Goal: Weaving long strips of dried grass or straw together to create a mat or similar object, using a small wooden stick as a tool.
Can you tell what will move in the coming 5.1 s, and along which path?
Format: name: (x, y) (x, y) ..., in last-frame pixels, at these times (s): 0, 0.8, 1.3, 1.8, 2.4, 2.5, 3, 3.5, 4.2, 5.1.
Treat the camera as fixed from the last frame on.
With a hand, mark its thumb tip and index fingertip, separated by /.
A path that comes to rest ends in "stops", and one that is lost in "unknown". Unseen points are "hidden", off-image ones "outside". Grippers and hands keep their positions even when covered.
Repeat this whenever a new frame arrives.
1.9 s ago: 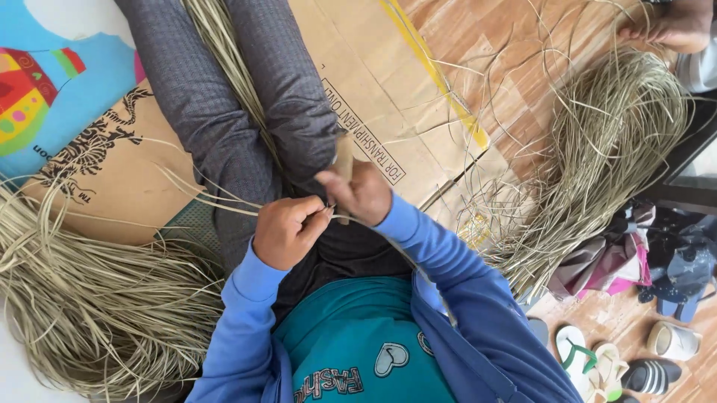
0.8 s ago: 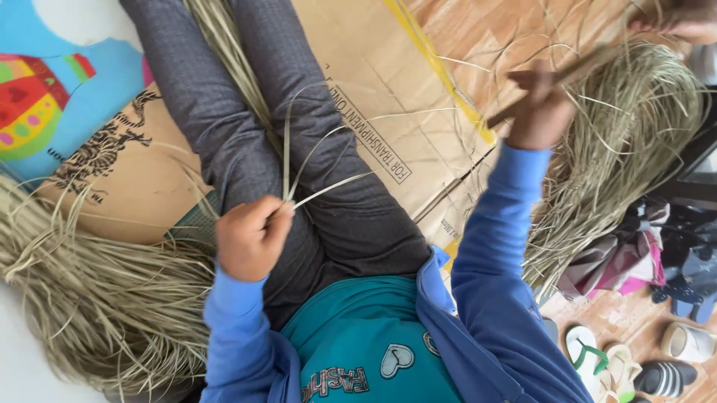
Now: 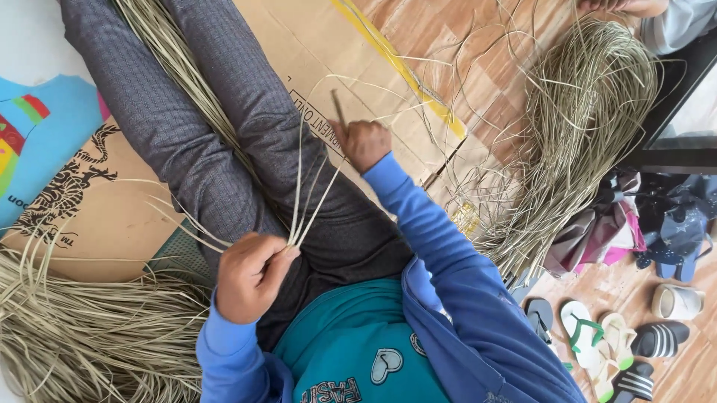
small flat wooden stick: (342, 125) (329, 186) (385, 102) (394, 143) (402, 105) (416, 102) (323, 196) (292, 199) (426, 155) (297, 203)
few dried grass strips: (291, 246) (308, 204) (292, 256) (297, 215) (281, 260) (253, 272) (265, 196) (280, 200) (208, 195) (286, 211)
left hand: (296, 245)/(288, 266) (305, 215)/(304, 217) (311, 261)/(305, 264) (299, 222)/(297, 225) (295, 272)/(298, 270) (270, 280)/(270, 283) (266, 199)/(276, 201) (281, 202)/(275, 214) (208, 192)/(206, 207) (281, 211)/(287, 230)
right hand: (332, 119)/(350, 142) (307, 193)/(312, 198) (374, 95)/(384, 118) (381, 130)/(367, 145) (389, 96)/(398, 123) (403, 91)/(415, 119) (321, 204)/(334, 201) (296, 192)/(309, 225) (434, 148)/(434, 180) (302, 197)/(295, 220)

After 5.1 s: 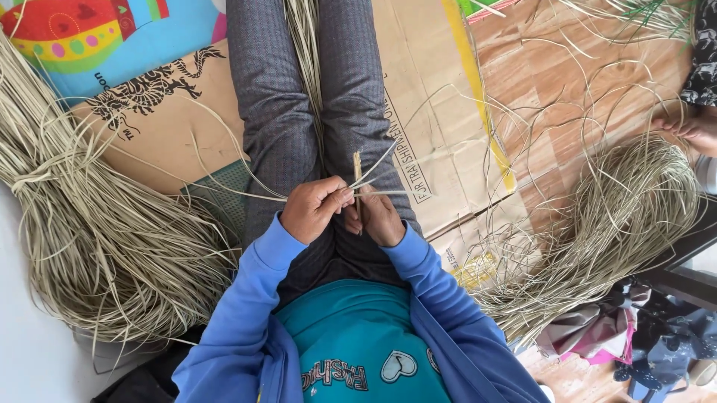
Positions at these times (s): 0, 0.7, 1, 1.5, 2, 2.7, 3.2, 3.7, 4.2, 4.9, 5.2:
small flat wooden stick: (358, 188) (397, 185) (479, 197) (359, 189) (362, 190) (450, 191) (410, 182) (349, 190) (373, 185) (418, 178) (413, 187)
few dried grass strips: (351, 190) (325, 184) (284, 170) (346, 203) (350, 201) (300, 182) (340, 196) (346, 195) (332, 201) (350, 166) (349, 187)
left hand: (353, 188)/(346, 207) (321, 180)/(314, 194) (278, 165)/(272, 178) (342, 199)/(335, 221) (347, 194)/(339, 217) (286, 176)/(288, 189) (337, 192)/(329, 213) (346, 194)/(332, 209) (327, 196)/(310, 214) (218, 155)/(221, 125) (390, 197)/(399, 170)
right hand: (366, 185)/(349, 202) (407, 181)/(403, 208) (491, 201)/(479, 230) (363, 187)/(361, 216) (368, 185)/(351, 198) (464, 186)/(458, 216) (407, 170)/(405, 173) (354, 193)/(351, 218) (382, 178)/(383, 213) (420, 171)/(413, 195) (407, 182)/(400, 210)

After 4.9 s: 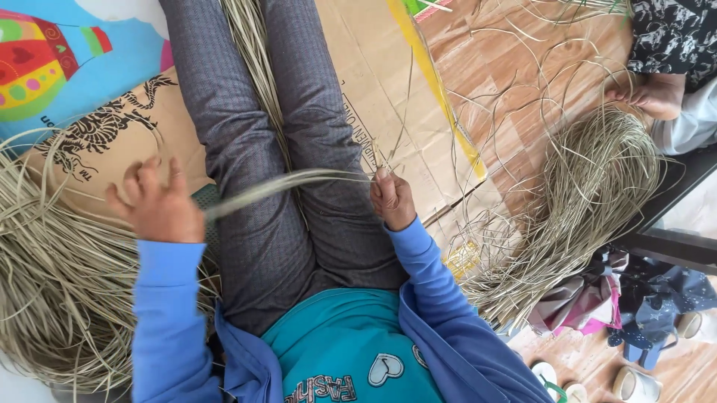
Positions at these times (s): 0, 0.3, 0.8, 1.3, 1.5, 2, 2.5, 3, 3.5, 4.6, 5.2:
small flat wooden stick: (383, 177) (380, 187) (366, 196) (389, 188) (402, 183) (543, 184) (388, 175) (357, 168) (425, 129) (372, 141) (454, 140)
few dried grass strips: (314, 176) (314, 198) (357, 207) (315, 193) (302, 189) (290, 184) (329, 203) (340, 205) (327, 234) (341, 241) (273, 279)
left hand: (177, 187)/(175, 156) (355, 201)/(359, 174) (355, 209)/(356, 210) (300, 193)/(303, 196) (285, 190)/(290, 192) (278, 188)/(282, 187) (324, 202)/(327, 208) (340, 206)/(333, 217) (324, 233)/(314, 255) (350, 233)/(338, 256) (262, 286)/(270, 282)
right hand: (383, 170)/(382, 194) (372, 183)/(371, 211) (369, 195)/(369, 229) (399, 180)/(399, 214) (411, 178)/(408, 210) (559, 173)/(556, 148) (384, 169)/(357, 178) (339, 158)/(356, 170) (413, 123)/(423, 143) (365, 138)/(373, 153) (448, 133)/(451, 146)

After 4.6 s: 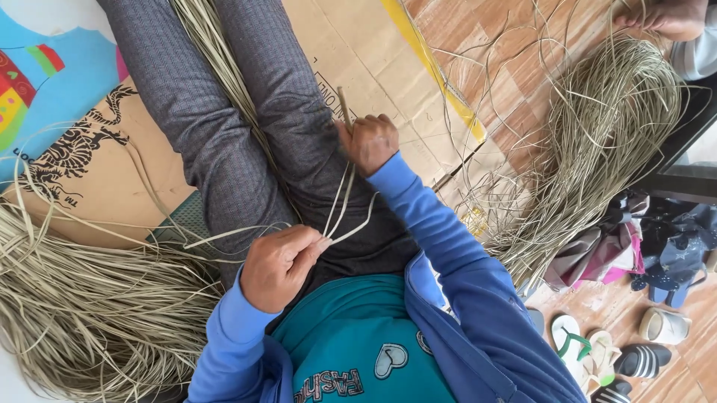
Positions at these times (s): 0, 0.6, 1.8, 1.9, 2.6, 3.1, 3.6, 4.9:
small flat wooden stick: (347, 123) (440, 105) (373, 139) (388, 137) (354, 180) (382, 166) (333, 195) (351, 175)
few dried grass strips: (326, 237) (252, 293) (289, 243) (280, 244) (276, 228) (283, 217) (311, 209) (315, 214)
left hand: (325, 234)/(317, 259) (241, 303)/(249, 297) (286, 243)/(277, 271) (279, 239)/(266, 266) (273, 225)/(260, 249) (278, 214)/(277, 236) (314, 211)/(310, 228) (316, 210)/(310, 221)
right hand: (339, 122)/(352, 136) (433, 98)/(439, 111) (371, 150)/(375, 144) (377, 141)/(380, 138) (344, 192)/(346, 191) (355, 171)/(354, 165) (303, 205)/(316, 209) (337, 167)/(325, 190)

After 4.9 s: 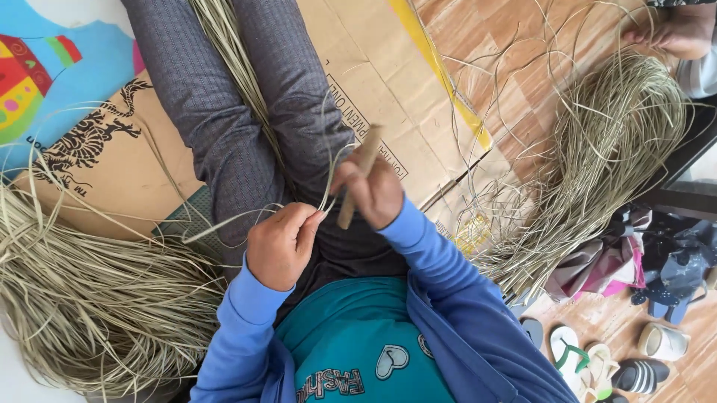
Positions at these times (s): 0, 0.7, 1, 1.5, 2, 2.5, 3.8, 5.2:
small flat wooden stick: (358, 176) (402, 115) (444, 112) (324, 179) (343, 173) (450, 162) (310, 185) (297, 189)
few dried grass strips: (322, 213) (283, 246) (230, 244) (301, 186) (290, 180) (231, 168) (298, 193) (286, 196)
left hand: (323, 209)/(317, 220) (284, 257)/(284, 255) (225, 252)/(235, 250) (301, 184)/(305, 191) (289, 181)/(284, 186) (233, 167)/(228, 175) (293, 195)/(294, 203) (283, 198)/(284, 205)
right hand: (345, 168)/(332, 190) (395, 109)/(403, 129) (437, 106)/(441, 123) (327, 187)/(326, 202) (353, 166)/(359, 201) (463, 157)/(454, 194) (311, 186)/(320, 209) (306, 191)/(310, 221)

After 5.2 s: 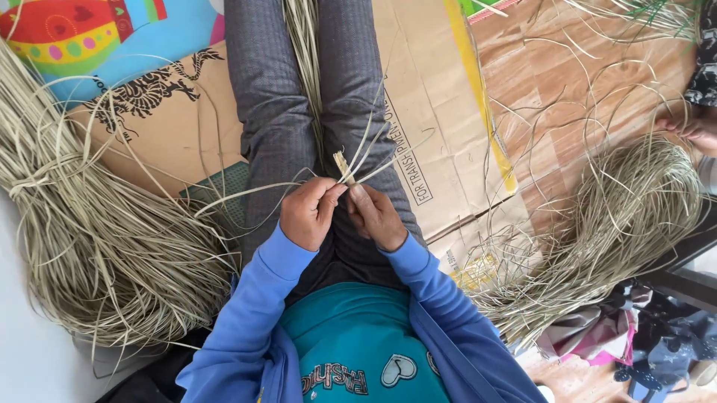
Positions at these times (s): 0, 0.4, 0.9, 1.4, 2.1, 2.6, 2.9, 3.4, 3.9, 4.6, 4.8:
small flat wooden stick: (350, 181) (377, 186) (418, 204) (443, 244) (368, 186) (363, 176) (366, 178) (356, 187) (513, 181) (357, 186) (356, 183)
few dried grass strips: (342, 184) (324, 171) (296, 144) (272, 128) (322, 173) (335, 181) (332, 179) (349, 194) (280, 157) (326, 182) (325, 183)
left hand: (343, 183)/(340, 191) (323, 170)/(320, 174) (290, 141)/(288, 146) (267, 126)/(262, 133) (320, 169)/(322, 180) (334, 182)/(336, 185) (332, 181)/(329, 181) (345, 192)/(344, 197) (276, 160)/(275, 167) (323, 181)/(324, 189) (323, 181)/(325, 188)
right hand: (358, 185)/(351, 214) (386, 181)/(387, 214) (433, 198)/(424, 234) (461, 238)/(449, 275) (366, 195)/(368, 208) (363, 180)/(367, 200) (365, 183)/(372, 200) (367, 184)/(370, 218) (508, 190)/(530, 147) (358, 193)/(367, 210) (357, 190)/(367, 209)

